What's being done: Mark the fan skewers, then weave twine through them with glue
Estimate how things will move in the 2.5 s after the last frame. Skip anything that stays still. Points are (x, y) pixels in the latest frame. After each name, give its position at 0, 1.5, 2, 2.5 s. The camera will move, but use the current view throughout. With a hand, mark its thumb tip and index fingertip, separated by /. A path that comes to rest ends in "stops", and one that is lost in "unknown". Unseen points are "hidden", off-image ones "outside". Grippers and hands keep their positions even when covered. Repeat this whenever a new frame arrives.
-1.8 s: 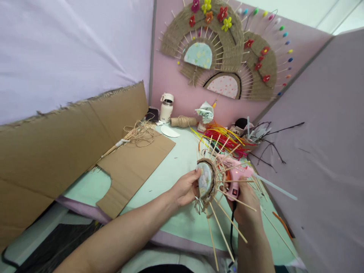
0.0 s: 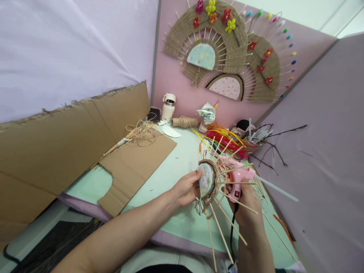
semicircular skewer fan with twine: (210, 181) hidden (203, 196) (203, 198)
pink hot glue gun: (238, 178) (258, 195) (273, 199) (273, 199)
right hand: (242, 174)/(232, 180) (258, 189)/(259, 184) (233, 178)/(234, 186) (230, 180)/(232, 186)

